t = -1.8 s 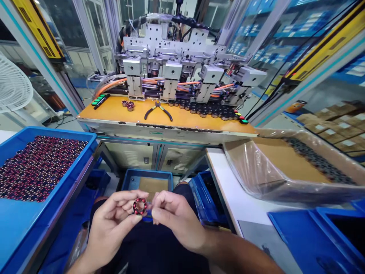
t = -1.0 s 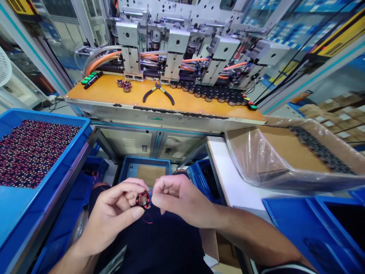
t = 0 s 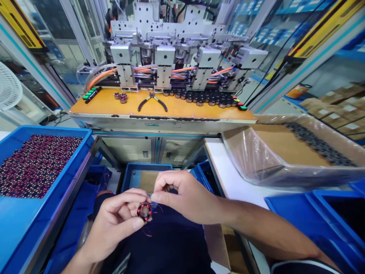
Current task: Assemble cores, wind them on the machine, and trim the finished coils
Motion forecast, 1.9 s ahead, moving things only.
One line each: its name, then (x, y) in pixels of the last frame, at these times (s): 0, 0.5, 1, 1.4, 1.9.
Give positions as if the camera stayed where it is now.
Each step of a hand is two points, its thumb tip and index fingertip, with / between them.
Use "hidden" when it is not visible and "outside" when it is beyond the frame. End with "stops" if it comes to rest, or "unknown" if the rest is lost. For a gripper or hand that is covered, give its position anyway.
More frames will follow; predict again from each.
red wire-wound stator coil: (145, 212) (147, 215) (145, 216) (144, 223) (144, 224)
left hand: (144, 221)/(145, 201) (146, 224)/(149, 206) (146, 231)/(148, 205) (139, 239)/(150, 216) (141, 240)/(151, 219)
right hand: (150, 198)/(158, 203) (154, 206)/(154, 216) (154, 214)/(159, 222) (164, 226)/(159, 215) (156, 231)/(155, 227)

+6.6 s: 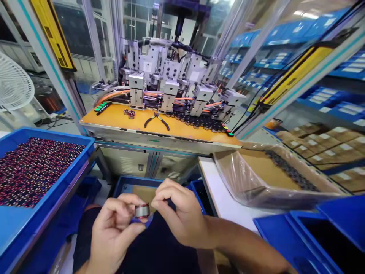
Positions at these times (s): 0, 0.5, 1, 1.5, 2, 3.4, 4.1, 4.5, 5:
red wire-wound stator coil: (142, 211) (140, 203) (145, 200) (147, 203) (151, 205) (134, 196) (127, 195) (132, 196) (132, 197)
black and green cutting pliers: (156, 119) (156, 119) (156, 119) (156, 119) (156, 119) (158, 116) (166, 189) (159, 224) (157, 222)
left hand: (142, 218)/(129, 218) (139, 212)/(133, 204) (130, 190)/(134, 190) (148, 211)/(146, 194) (149, 214)/(153, 201) (130, 208)/(138, 202) (124, 204)/(129, 199) (129, 205)/(134, 200) (129, 208)/(134, 202)
right hand: (154, 199)/(154, 210) (145, 207)/(151, 214) (145, 209)/(143, 199) (155, 207)/(153, 204) (156, 209)/(154, 211) (139, 119)/(154, 112) (168, 198)/(158, 180) (166, 247)/(151, 210) (161, 241)/(147, 207)

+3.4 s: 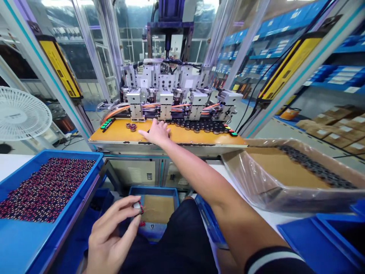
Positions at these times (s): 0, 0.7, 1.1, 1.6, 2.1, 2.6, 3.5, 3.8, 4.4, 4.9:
red wire-wound stator coil: (138, 206) (132, 206) (137, 207) (137, 208) (137, 208) (138, 215) (136, 216) (136, 215) (128, 210) (46, 243)
black and green cutting pliers: (159, 126) (173, 198) (166, 233) (163, 231) (164, 226) (170, 232) (163, 237) (163, 236) (158, 213) (158, 130)
left hand: (136, 218)/(141, 212) (130, 215)/(133, 209) (135, 216)/(139, 210) (135, 219)/(139, 212) (135, 218)/(139, 212) (133, 227)/(124, 220) (129, 228)/(122, 224) (128, 230)/(121, 225) (121, 214)/(118, 207) (48, 242)/(55, 231)
right hand: (141, 132)/(155, 123) (175, 207)/(163, 189) (175, 259)/(156, 219) (168, 252)/(152, 217) (166, 250)/(150, 225) (181, 265)/(155, 224) outside/(152, 256) (170, 271)/(158, 261) (156, 233)/(144, 208) (155, 133)/(158, 128)

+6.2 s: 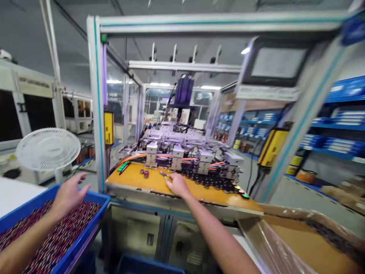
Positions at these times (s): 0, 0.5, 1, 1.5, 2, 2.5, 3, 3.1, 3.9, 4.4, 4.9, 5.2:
red wire-wound stator coil: (146, 174) (144, 173) (135, 201) (141, 268) outside outside outside outside outside outside outside outside
left hand: (91, 185)/(88, 180) (150, 170)/(146, 167) (143, 205)/(132, 190) outside/(136, 238) outside/(146, 248) outside outside outside outside outside outside outside
right hand: (166, 181)/(169, 179) (166, 175)/(169, 173) (168, 180)/(168, 175) outside outside outside outside outside outside outside outside outside

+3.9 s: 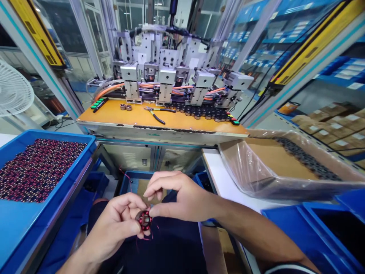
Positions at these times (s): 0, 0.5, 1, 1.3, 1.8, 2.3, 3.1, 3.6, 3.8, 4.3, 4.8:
red wire-wound stator coil: (144, 220) (149, 219) (147, 219) (143, 221) (153, 217) (149, 221) (144, 212) (154, 216) (156, 217) (151, 220) (144, 218)
left hand: (143, 226)/(146, 210) (142, 222)/(148, 206) (143, 216)/(149, 209) (142, 215)/(146, 208) (146, 209)/(154, 206) (140, 210)/(147, 210) (140, 208)/(148, 197) (155, 226)/(153, 207) (150, 217)/(156, 205) (143, 212)/(152, 210) (137, 211)/(143, 207)
right hand: (147, 218)/(144, 205) (152, 210)/(157, 217) (150, 213)/(155, 220) (153, 212)/(159, 221) (153, 209)/(159, 219) (151, 210)/(156, 218) (159, 201)/(165, 209) (156, 210)/(160, 219) (155, 211)/(160, 219) (148, 211)/(156, 220) (152, 212)/(160, 221)

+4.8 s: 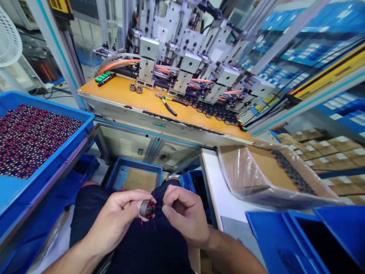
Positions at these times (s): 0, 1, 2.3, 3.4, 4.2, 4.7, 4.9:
red wire-wound stator coil: (148, 209) (159, 210) (166, 215) (158, 216) (148, 221) (154, 214) (156, 213)
left hand: (147, 203)/(151, 198) (158, 209)/(154, 197) (161, 212)/(177, 205) (155, 215)/(160, 209) (149, 215)/(151, 211) (148, 214)/(151, 209) (156, 220)/(154, 205)
right hand: (161, 205)/(169, 215) (168, 209)/(175, 217) (161, 219)/(169, 216) (154, 218)/(163, 217) (156, 214)/(163, 218) (160, 209)/(164, 209) (158, 204)/(163, 206)

